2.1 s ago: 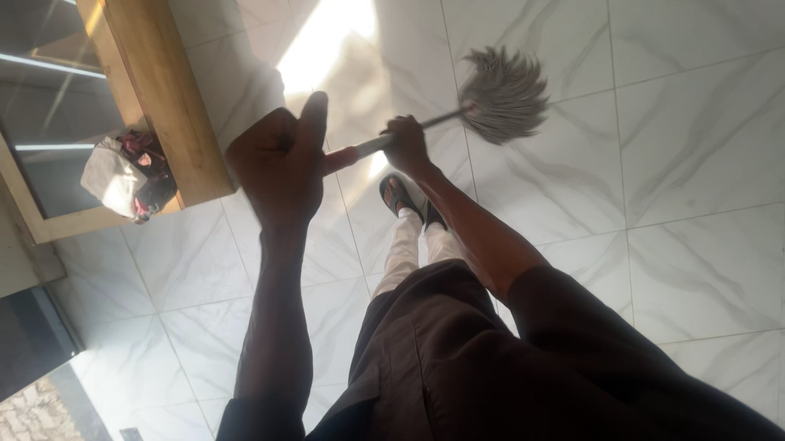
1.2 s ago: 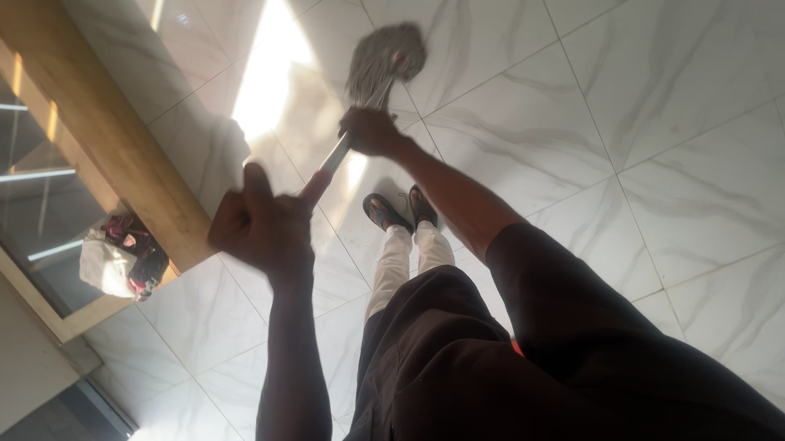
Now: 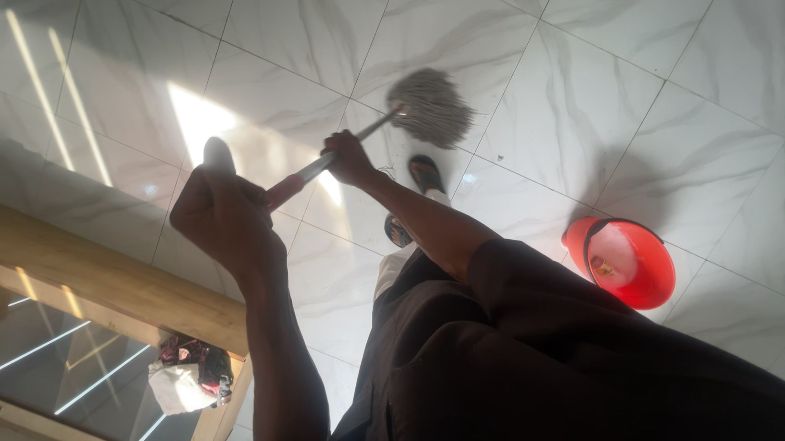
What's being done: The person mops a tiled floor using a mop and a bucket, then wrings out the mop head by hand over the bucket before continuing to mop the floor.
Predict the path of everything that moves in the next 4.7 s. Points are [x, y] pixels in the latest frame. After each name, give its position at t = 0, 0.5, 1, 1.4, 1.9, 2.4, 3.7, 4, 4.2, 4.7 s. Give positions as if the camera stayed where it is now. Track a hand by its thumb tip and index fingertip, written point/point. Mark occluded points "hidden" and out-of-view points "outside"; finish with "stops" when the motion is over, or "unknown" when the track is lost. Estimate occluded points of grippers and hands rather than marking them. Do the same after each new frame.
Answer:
string mop with metal pole and red grip: [343, 148] [399, 165] [626, 141] [669, 207] [567, 230] [570, 261] [483, 399] [528, 392] [597, 426] outside
left hand: [219, 147]/[256, 196] [295, 230]/[320, 277] [624, 139]/[618, 176] [721, 169]/[701, 206] [648, 296]/[635, 338] [562, 284]/[566, 317] outside unknown
right hand: [324, 159]/[327, 163] [363, 181]/[365, 180] [565, 141]/[566, 140] [595, 190]/[596, 194] [494, 206]/[497, 210] [519, 238]/[517, 231] [467, 386]/[473, 382] [515, 395]/[521, 395] [555, 369]/[560, 374] [651, 381]/[653, 378]

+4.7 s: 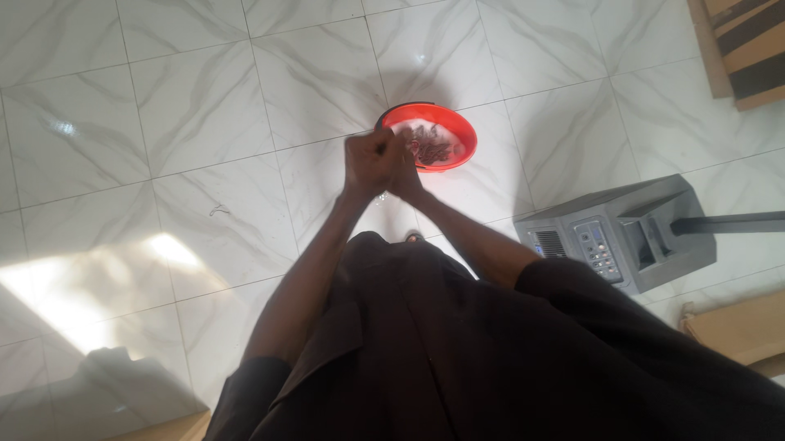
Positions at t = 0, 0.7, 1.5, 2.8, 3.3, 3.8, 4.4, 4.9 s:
string mop with metal pole and red grip: [407, 147] [461, 146] [458, 99] outside [416, 107] [429, 168] [432, 151] [443, 94]
left hand: [404, 130]/[391, 156] [532, 50]/[505, 48] outside/[528, 19] outside [385, 146]/[363, 142] [446, 159]/[448, 163] [454, 154]/[450, 163] [412, 116]/[434, 142]
right hand: [370, 155]/[377, 153] [447, 65]/[448, 62] [444, 42]/[454, 22] [503, 3]/[486, 27] [447, 109]/[438, 91] [466, 148]/[467, 152] [420, 144]/[418, 146] [439, 93]/[434, 99]

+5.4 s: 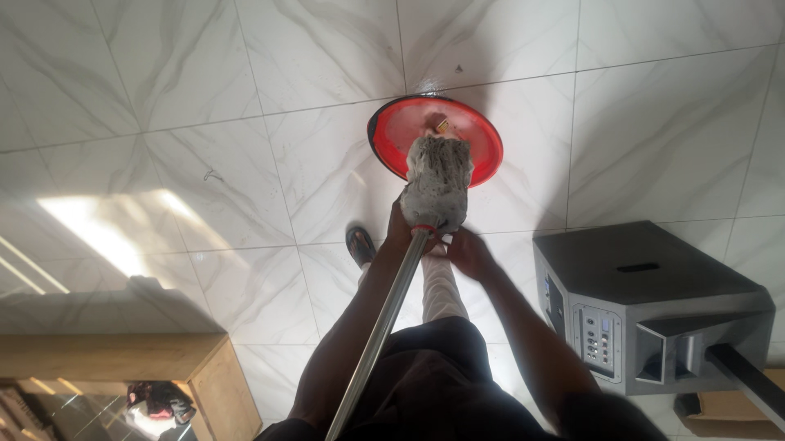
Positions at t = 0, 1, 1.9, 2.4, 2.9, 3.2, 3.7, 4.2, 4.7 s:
string mop with metal pole and red grip: [399, 292] [410, 304] [401, 303] [422, 305] [423, 286] [420, 282] [417, 306] [397, 347] [378, 392]
left hand: [412, 186]/[434, 181] [424, 216]/[432, 226] [376, 226]/[418, 218] [425, 225]/[444, 229] [429, 212]/[438, 222] [410, 209]/[428, 213] [406, 241]/[447, 228] [376, 295]/[428, 278] [360, 331]/[412, 330]
right hand: [448, 222]/[433, 217] [403, 146]/[417, 136] [423, 148]/[414, 154] [425, 140]/[425, 146] [412, 148]/[416, 149] [425, 131]/[428, 132] [447, 145]/[419, 150] [474, 170]/[439, 176] [425, 170]/[418, 202]

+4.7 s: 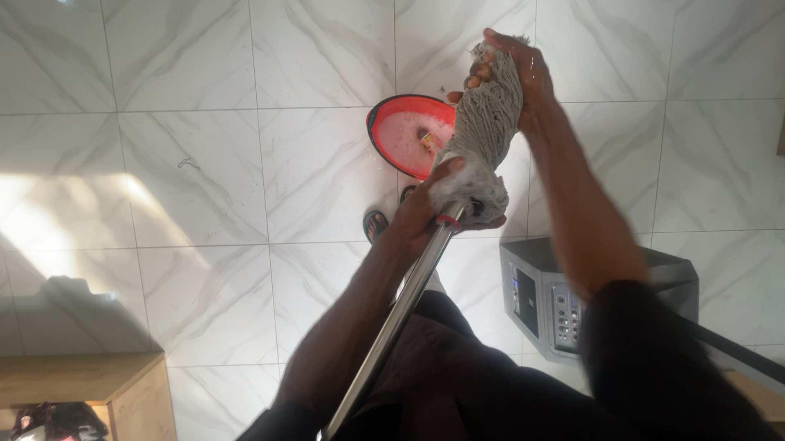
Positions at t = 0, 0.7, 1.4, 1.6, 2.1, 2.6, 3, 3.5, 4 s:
string mop with metal pole and red grip: [437, 245] [431, 225] [455, 224] [477, 240] [532, 228] [527, 209] [528, 210] [511, 178] [507, 212]
left hand: [442, 155]/[483, 163] [469, 155]/[479, 159] [482, 150]/[474, 158] [491, 152]/[504, 155] [525, 150]/[555, 143] [532, 138]/[512, 138] [515, 140]/[510, 130] [487, 147]/[479, 147] [485, 154]/[498, 149]
right hand: [506, 24]/[497, 51] [442, 75]/[450, 65] [452, 53]/[460, 68] [483, 45]/[476, 51] [561, 38]/[534, 28] [490, 84]/[498, 54] [477, 91]/[479, 63] [449, 99]/[451, 68] [565, 26]/[477, 46]

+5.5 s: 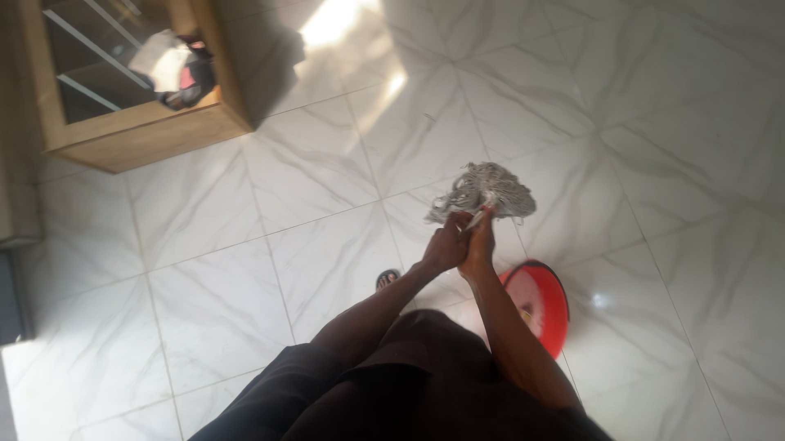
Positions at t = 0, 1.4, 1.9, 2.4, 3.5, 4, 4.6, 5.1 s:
string mop with metal pole and red grip: [478, 216] outside outside outside outside outside outside outside
left hand: [473, 228]/[465, 214] [111, 105]/[104, 107] outside outside outside outside outside outside
right hand: [489, 208]/[467, 216] outside outside outside outside outside outside outside

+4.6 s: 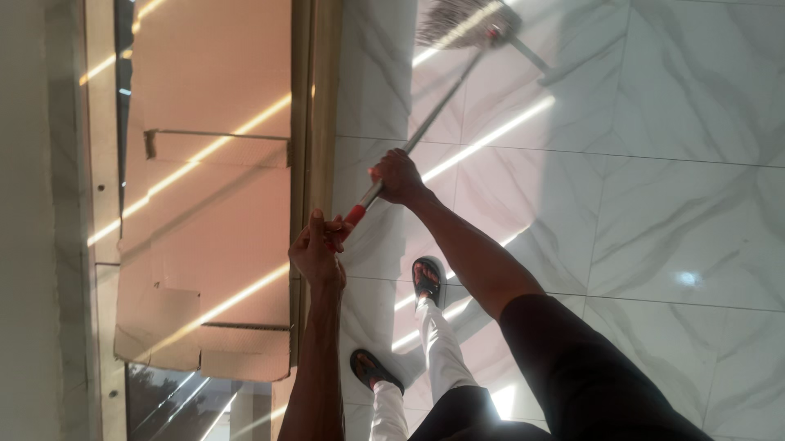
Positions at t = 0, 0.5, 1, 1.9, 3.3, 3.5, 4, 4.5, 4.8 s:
string mop with metal pole and red grip: [411, 145] [451, 150] [345, 133] [572, 229] [324, 244] [363, 204] [499, 214] [331, 235] [390, 235]
left hand: [317, 211]/[336, 229] [362, 195]/[374, 218] [309, 216]/[331, 234] [542, 175]/[532, 204] [229, 432]/outside [261, 342]/[288, 379] [382, 243]/[398, 265] [258, 354]/[276, 397] [241, 343]/[257, 389]
right hand: [371, 181]/[385, 186] [425, 143]/[432, 141] [322, 146]/[342, 151] [529, 214]/[535, 227] [323, 259]/[323, 255] [345, 223]/[350, 222] [459, 210]/[471, 218] [295, 239]/[316, 236] [359, 237]/[363, 236]

